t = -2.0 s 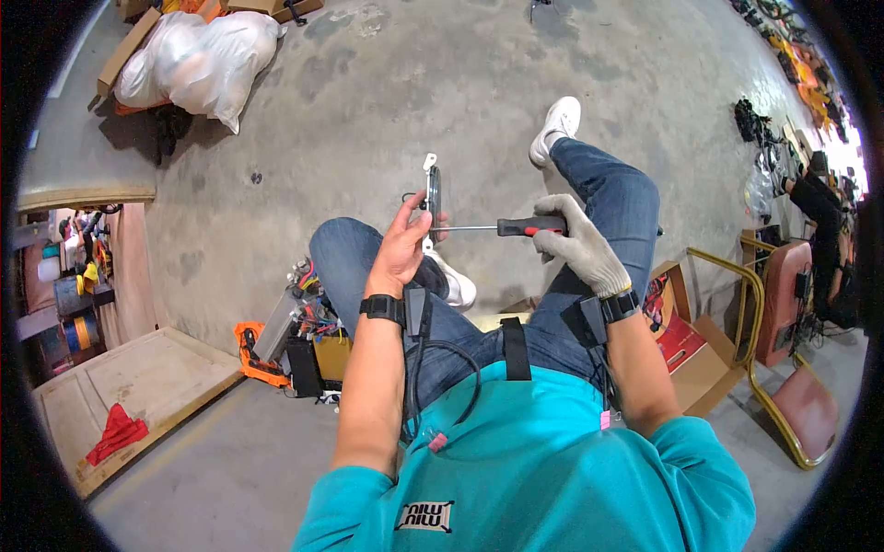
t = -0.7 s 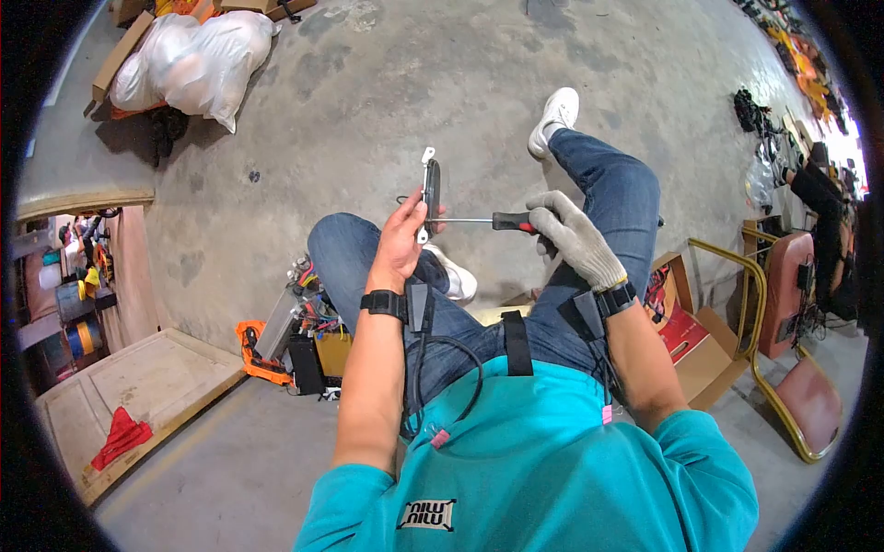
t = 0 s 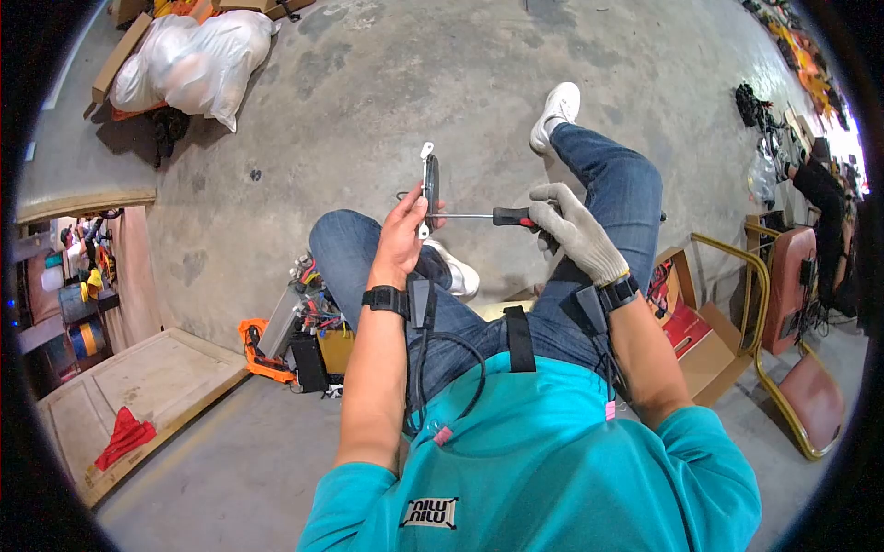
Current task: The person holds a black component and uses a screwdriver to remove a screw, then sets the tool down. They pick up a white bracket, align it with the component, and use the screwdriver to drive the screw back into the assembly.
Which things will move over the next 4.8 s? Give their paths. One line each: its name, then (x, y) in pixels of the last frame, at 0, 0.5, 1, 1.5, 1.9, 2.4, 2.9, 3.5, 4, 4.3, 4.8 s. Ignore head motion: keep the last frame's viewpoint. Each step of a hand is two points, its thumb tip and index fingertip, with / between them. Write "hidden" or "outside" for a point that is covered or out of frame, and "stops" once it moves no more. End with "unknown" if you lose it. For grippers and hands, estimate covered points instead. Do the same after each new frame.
black and red screwdriver: (503, 217) (504, 214) (505, 214) (519, 183) (519, 180) (518, 179) (522, 183) (497, 194) (481, 206) (480, 208) (488, 220)
black oval component with white bracket: (430, 188) (431, 188) (431, 187) (417, 185) (412, 185) (413, 184) (320, 174) (343, 371) (298, 399) (288, 387) (288, 387)
black oval component with white bracket: (333, 392) (333, 392) (333, 392) (333, 392) (333, 392) (333, 392) (333, 392) (333, 392) (333, 392) (333, 392) (355, 415)
left hand: (421, 198)/(426, 184) (422, 197)/(425, 186) (424, 198)/(429, 185) (396, 191)/(424, 182) (387, 190)/(422, 180) (388, 190)/(422, 179) (303, 200)/(315, 174) (340, 378)/(338, 374) (298, 408)/(298, 404) (357, 393)/(360, 388) (423, 377)/(410, 371)
right hand: (535, 219)/(536, 197) (534, 216)/(535, 196) (536, 212)/(535, 202) (558, 185)/(544, 190) (556, 185)/(543, 189) (556, 183)/(545, 189) (550, 186)/(537, 193) (524, 192)/(518, 199) (504, 200)/(502, 207) (502, 203)/(499, 207) (490, 209)/(496, 217)

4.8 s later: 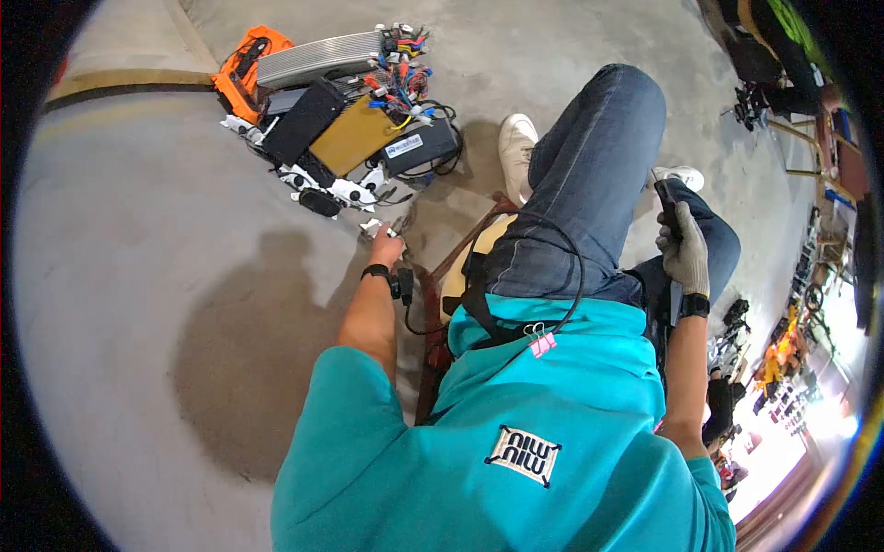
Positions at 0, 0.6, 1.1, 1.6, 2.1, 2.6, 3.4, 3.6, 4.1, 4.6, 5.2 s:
black and red screwdriver: (666, 203) (705, 191) (728, 224) (707, 241) (738, 246) (729, 239) (714, 224) (710, 225) (726, 220) (728, 211) (722, 206)
black oval component with white bracket: (381, 230) (449, 225) (669, 79) (739, 229) (739, 238) (729, 236) (737, 233) (732, 203) (724, 170) (718, 166) (723, 178)
left hand: (400, 238)/(386, 221) (408, 214)/(406, 224) (547, 35)/(537, 38) (749, 161)/(749, 189) (720, 176)/(716, 196) (662, 151)/(649, 153) (691, 181)/(690, 207) (690, 151)/(697, 177) (678, 124)/(680, 142) (672, 125)/(670, 130) (678, 144)/(675, 144)
right hand: (684, 204)/(668, 207) (722, 213)/(699, 207) (720, 231)/(715, 211) (723, 228)/(711, 212) (736, 239)/(729, 211) (725, 234)/(724, 208) (705, 225)/(716, 201) (706, 224)/(698, 219) (726, 244)/(724, 222) (738, 238)/(729, 222) (734, 234)/(726, 219)

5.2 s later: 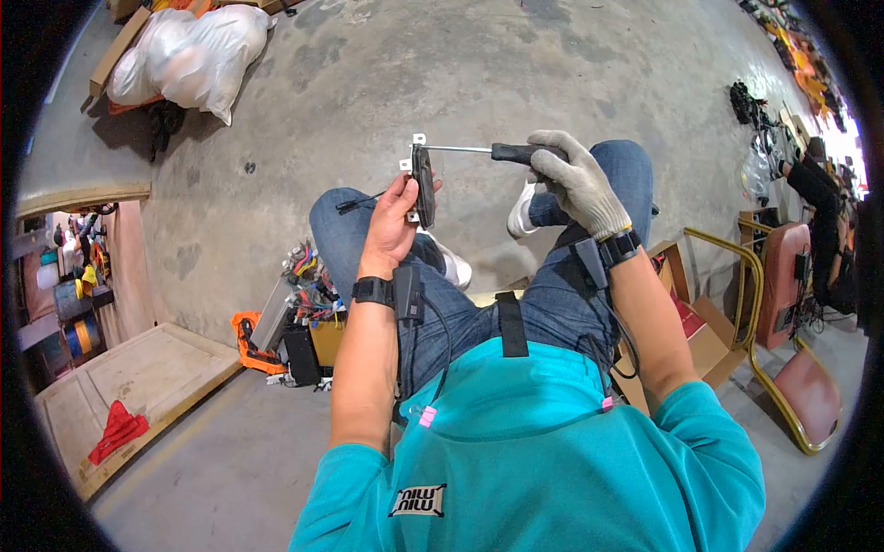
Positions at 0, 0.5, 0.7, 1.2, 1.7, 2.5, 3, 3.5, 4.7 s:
right hand: (539, 156)/(532, 143) (540, 155)/(531, 144) (541, 152)/(532, 144) (543, 148)/(530, 162) (542, 151)/(531, 152) (544, 160)/(539, 153) (547, 155)/(542, 148) (546, 149)/(536, 141) (540, 164)/(531, 155)

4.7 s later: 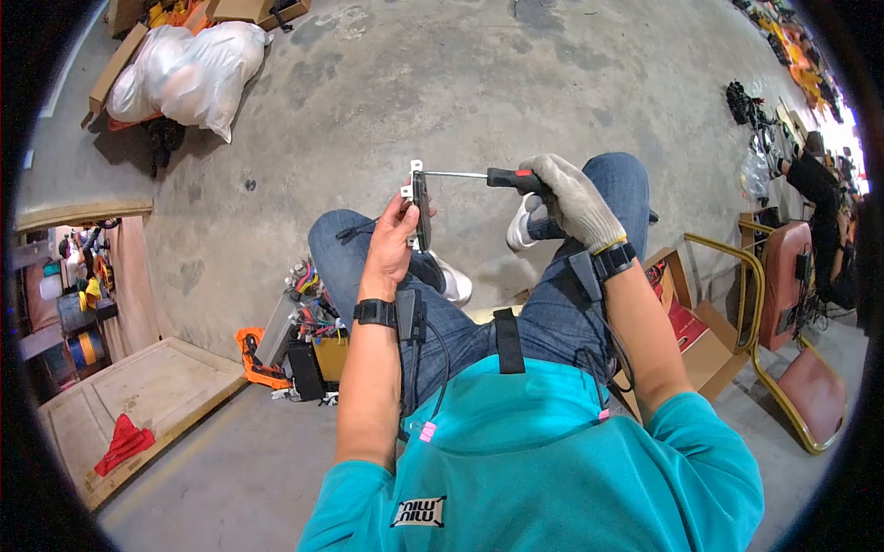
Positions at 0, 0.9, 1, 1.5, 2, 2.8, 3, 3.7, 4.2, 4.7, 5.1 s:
right hand: (534, 182)/(525, 172) (537, 170)/(527, 163) (539, 166)/(527, 159) (532, 177)/(525, 167) (539, 168)/(529, 157) (542, 164)/(533, 157) (536, 166)/(526, 159) (527, 175)/(518, 170) (528, 174)/(516, 180) (528, 181)/(519, 176) (528, 184)/(520, 170)

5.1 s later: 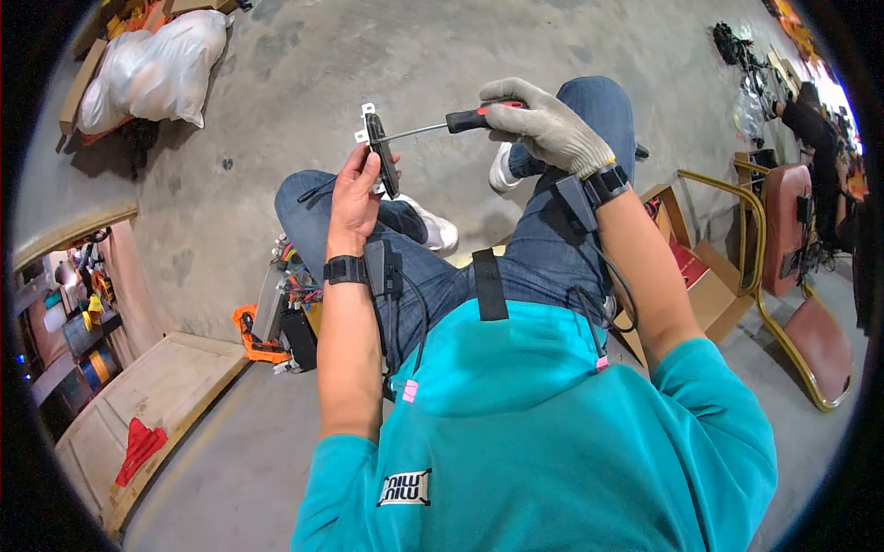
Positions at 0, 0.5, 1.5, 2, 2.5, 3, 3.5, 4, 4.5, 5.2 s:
black and red screwdriver: (457, 123) (458, 127) (440, 31) (452, 80) (437, 87) (469, 176) (474, 201) (472, 192) (452, 182) (427, 40)
black oval component with white bracket: (380, 152) (377, 161) (365, 56) (371, 82) (345, 104) (389, 207) (395, 224) (395, 215) (381, 206) (353, 76)
left hand: (372, 154)/(381, 141) (372, 163)/(379, 148) (360, 52)/(367, 49) (369, 79)/(371, 82) (346, 114)/(344, 99) (392, 211)/(389, 193) (399, 231)/(394, 209) (396, 219)/(388, 199) (385, 209)/(383, 194) (351, 76)/(356, 71)
right hand: (491, 109)/(485, 98) (496, 101)/(482, 100) (468, 12)/(464, 27) (478, 55)/(475, 70) (480, 65)/(468, 73) (506, 156)/(497, 157) (508, 180)/(498, 174) (507, 175)/(497, 165) (486, 163)/(479, 170) (468, 5)/(459, 18)

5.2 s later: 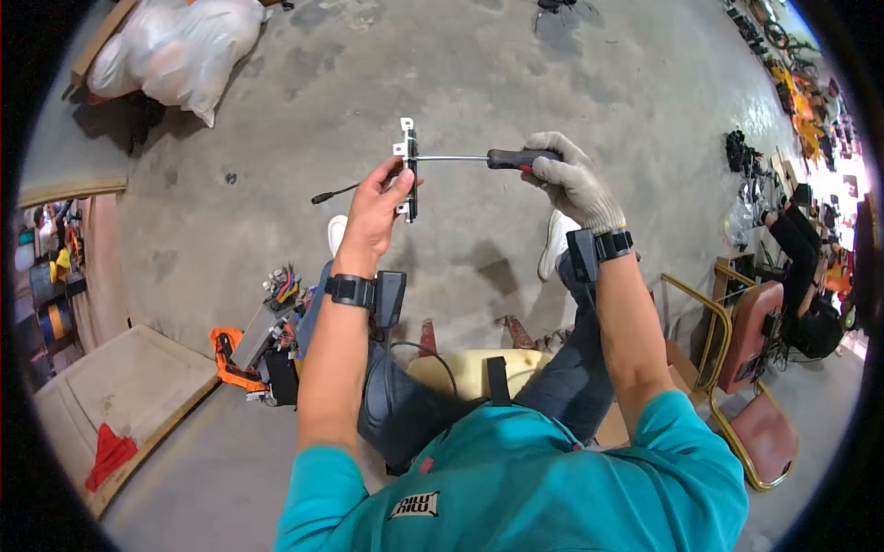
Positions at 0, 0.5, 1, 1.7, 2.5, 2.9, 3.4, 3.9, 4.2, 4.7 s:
left hand: (410, 172)/(411, 160) (404, 160)/(406, 150) (407, 163)/(408, 153) (410, 158)/(411, 149) stops
right hand: (550, 139)/(533, 142) (523, 138)/(515, 137) (520, 146)/(516, 150) (533, 133)/(520, 138) (538, 129)/(524, 129) (537, 129)/(522, 130) (529, 147)/(519, 144) (529, 137)/(519, 139) (526, 147)/(519, 145) (536, 128)/(522, 131)

